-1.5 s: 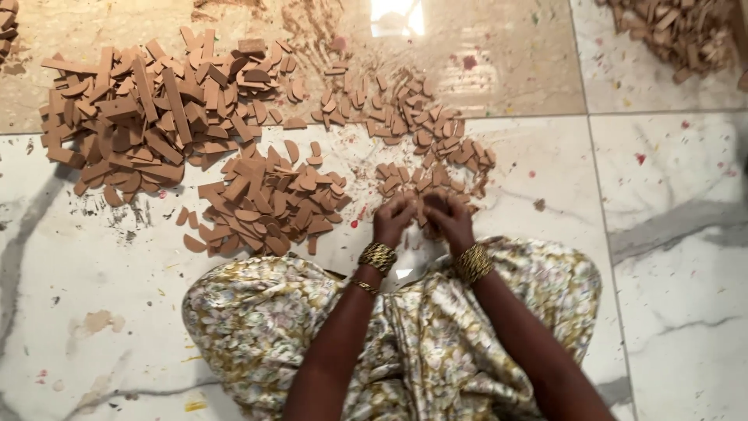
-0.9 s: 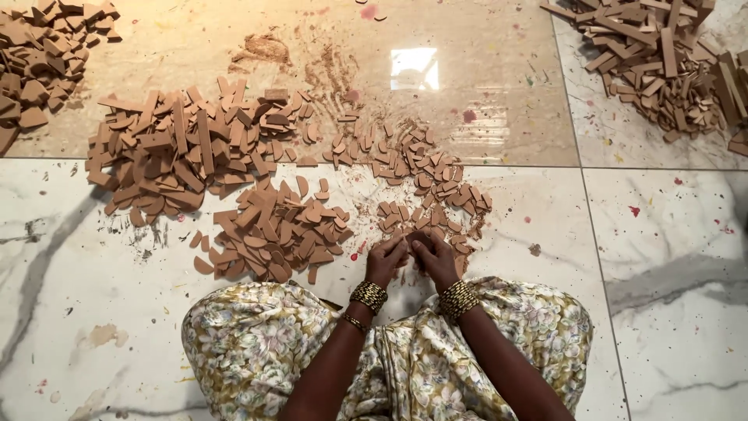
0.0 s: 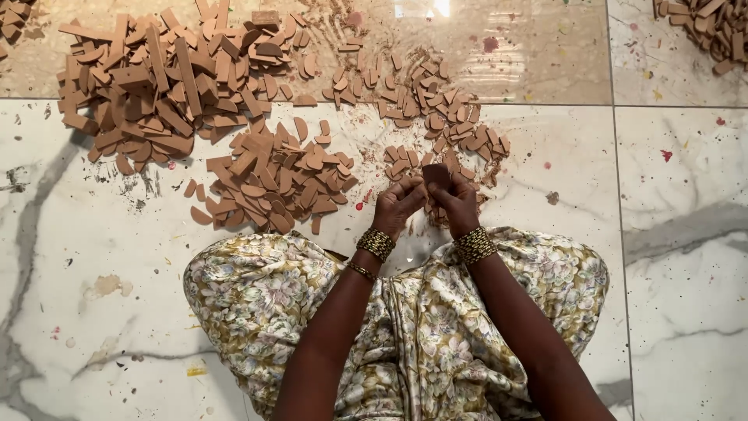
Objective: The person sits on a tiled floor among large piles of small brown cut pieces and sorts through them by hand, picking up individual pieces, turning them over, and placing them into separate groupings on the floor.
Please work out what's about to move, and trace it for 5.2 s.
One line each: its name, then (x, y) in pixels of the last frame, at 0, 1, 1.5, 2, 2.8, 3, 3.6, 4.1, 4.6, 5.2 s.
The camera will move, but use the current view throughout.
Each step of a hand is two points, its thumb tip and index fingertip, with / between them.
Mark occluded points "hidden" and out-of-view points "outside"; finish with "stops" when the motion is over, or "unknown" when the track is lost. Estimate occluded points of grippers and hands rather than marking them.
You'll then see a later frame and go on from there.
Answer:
dark brown sandpaper piece: (436, 177) (416, 183) (416, 185) (430, 172) (431, 175) (434, 179) (425, 182) (429, 181) (433, 189) (395, 155)
small tan cut piece: (421, 188) (406, 187) (403, 192) (410, 180) (414, 183) (418, 191) (412, 188) (413, 184) (417, 192) (420, 190)
left hand: (420, 186)/(425, 180) (404, 183)/(416, 177) (407, 181)/(416, 173) (406, 180)/(413, 177) (405, 184)/(418, 177) (414, 186)/(421, 185) (417, 188)/(422, 184) (404, 182)/(415, 174) (415, 184)/(427, 187) (415, 191)/(412, 179)
right hand: (431, 183)/(430, 174) (424, 184)/(426, 174) (418, 188)/(421, 180) (432, 181)/(429, 172) (436, 180)/(436, 172) (433, 184)/(436, 179) (428, 186)/(427, 175) (432, 184)/(425, 176) (431, 191)/(433, 186) (390, 155)/(387, 151)

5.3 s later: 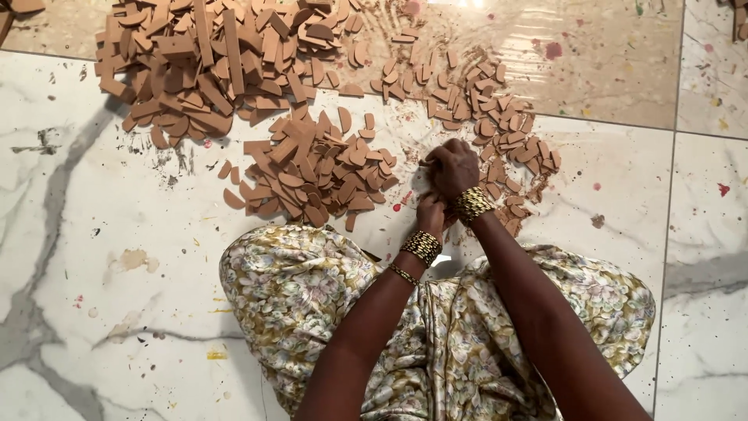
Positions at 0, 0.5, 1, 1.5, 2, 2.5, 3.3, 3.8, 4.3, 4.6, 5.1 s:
dark brown sandpaper piece: (432, 160) (497, 187) (484, 182) (465, 184) (455, 189) (482, 180) (475, 179) (466, 185) (473, 181) (465, 174) (461, 175)
left hand: (444, 194)/(447, 182) (456, 187)/(455, 175) (459, 197)/(467, 181) (449, 184)/(461, 174) (439, 180)/(455, 172) (437, 176)/(436, 175) (451, 193)/(457, 182) (412, 169)/(425, 174) (429, 175)/(436, 179) (439, 178)/(454, 187) (445, 184)/(453, 189)
right hand: (428, 156)/(427, 155) (490, 186)/(496, 175) (476, 188)/(477, 175) (468, 186)/(468, 176) (456, 190)/(457, 183) (480, 183)/(483, 175) (478, 181)/(480, 172) (454, 200)/(457, 195) (447, 197)/(463, 190) (446, 198)/(455, 186) (455, 193)/(460, 183)

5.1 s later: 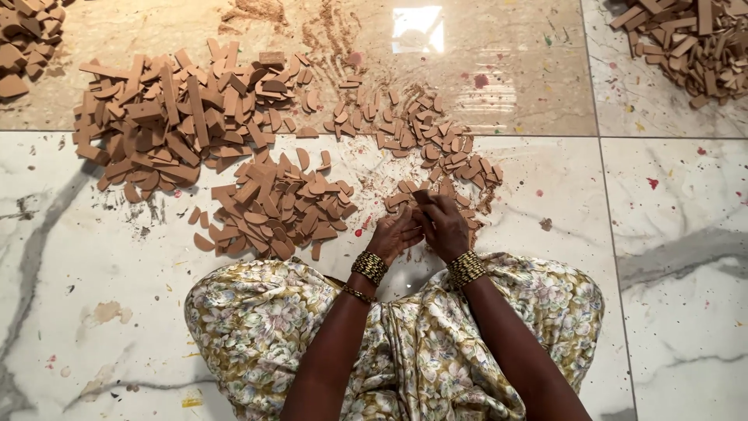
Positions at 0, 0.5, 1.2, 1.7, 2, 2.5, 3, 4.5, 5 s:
dark brown sandpaper piece: (422, 198) (446, 187) (435, 200) (417, 205) (415, 205) (425, 204) (443, 195) (437, 196) (418, 210)
small tan half-round piece: (411, 209) (403, 197) (390, 197) (405, 211) (405, 212) (412, 210) (422, 210) (415, 210) (407, 215)
left hand: (409, 207)/(419, 213) (399, 207)/(407, 193) (389, 204)/(391, 184) (405, 206)/(419, 202) (402, 207)/(419, 203) (407, 212)/(419, 209) (414, 215)/(424, 206) (417, 213)/(420, 200) (405, 201)/(417, 200)
right hand: (419, 215)/(422, 206) (442, 201)/(437, 194) (438, 204)/(441, 188) (421, 209)/(422, 196) (424, 208)/(424, 195) (433, 209)/(429, 199) (447, 203)/(445, 200) (440, 202)/(444, 195) (424, 212)/(428, 208)

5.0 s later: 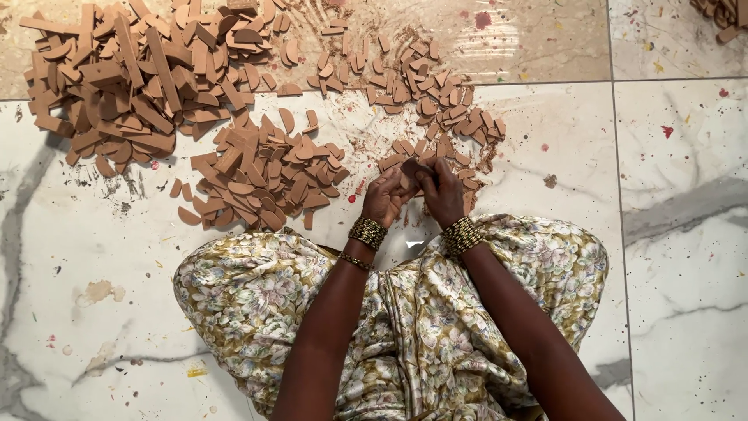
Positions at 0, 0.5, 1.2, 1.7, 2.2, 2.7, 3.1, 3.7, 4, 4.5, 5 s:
dark brown sandpaper piece: (415, 171) (420, 174) (419, 169) (425, 170) (375, 133) (462, 141) (453, 144) (448, 145) (428, 169) (419, 166) (420, 170)
small tan half-round piece: (403, 177) (406, 165) (396, 167) (407, 177) (415, 173) (423, 170) (413, 173) (400, 169) (413, 171) (405, 177) (409, 179)
left hand: (401, 162)/(413, 160) (395, 167)/(400, 152) (400, 162)/(403, 150) (419, 171)/(421, 160) (428, 179)/(436, 178) (414, 163)/(422, 162) (410, 165)/(419, 162) (402, 168)/(403, 158) (412, 170)/(418, 161) (403, 170)/(405, 167) (403, 168)/(412, 162)
right hand: (422, 173)/(425, 167) (417, 179)/(420, 175) (426, 173)/(430, 166) (428, 173)/(425, 160) (381, 139)/(381, 131) (462, 138)/(459, 135) (439, 152)/(450, 154) (437, 153)/(443, 152) (427, 174)/(426, 179) (415, 170)/(419, 145) (416, 175)/(422, 155)

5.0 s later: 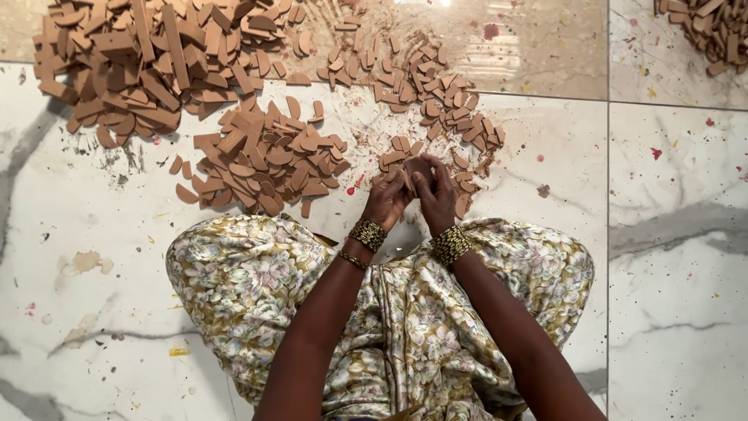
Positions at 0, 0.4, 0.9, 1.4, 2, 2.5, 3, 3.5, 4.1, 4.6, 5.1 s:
dark brown sandpaper piece: (418, 171) (412, 182) (422, 175) (434, 158) (449, 156) (429, 169) (432, 159) (418, 174) (427, 172) (441, 163) (482, 183)
small tan half-round piece: (407, 179) (394, 173) (407, 179) (417, 189) (418, 193) (417, 173) (414, 169) (407, 167) (411, 168) (399, 162) hidden
left hand: (402, 167)/(411, 163) (395, 166)/(406, 152) (403, 166)/(414, 163) (413, 180)/(413, 172) (409, 180)/(411, 173) (415, 176)/(417, 168) (416, 179)/(422, 166) (409, 180)/(415, 158) (415, 186)/(412, 162) (408, 173)/(400, 154) (391, 177)/(361, 159)
right hand: (415, 175)/(421, 156) (415, 178)/(415, 165) (421, 178)/(425, 169) (432, 161)/(435, 155) (448, 151)/(451, 147) (425, 169)/(430, 168) (435, 164)/(437, 161) (428, 174)/(423, 168) (432, 176)/(429, 170) (448, 169)/(448, 160) (484, 187)/(491, 180)

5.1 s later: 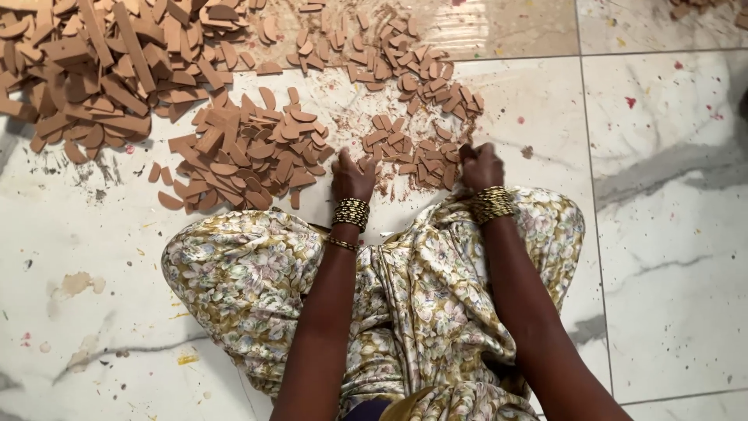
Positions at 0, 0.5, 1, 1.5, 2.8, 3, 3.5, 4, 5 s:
dark brown sandpaper piece: (466, 153) (464, 129) (446, 114) (425, 143) (404, 145) (411, 142) (415, 141) (448, 135) (415, 148)
small thin tan piece: hidden (382, 137) (384, 144) (398, 151) (389, 154) (394, 152) (396, 149) (381, 147) (400, 157)
left hand: (376, 159)/(344, 145) (371, 132)/(369, 125) (376, 144)/(379, 139) (404, 155)/(409, 147) (386, 149)/(397, 139) (386, 147)/(397, 139) (385, 150)/(395, 146) (386, 146)/(388, 144) (391, 147)/(406, 147)
right hand: (469, 157)/(475, 149) (456, 121)/(464, 112) (441, 111)/(446, 106) (418, 146)/(419, 135) (405, 147)/(405, 136) (408, 148)/(404, 141) (414, 143)/(412, 132) (449, 129)/(449, 123) (414, 154)/(412, 141)

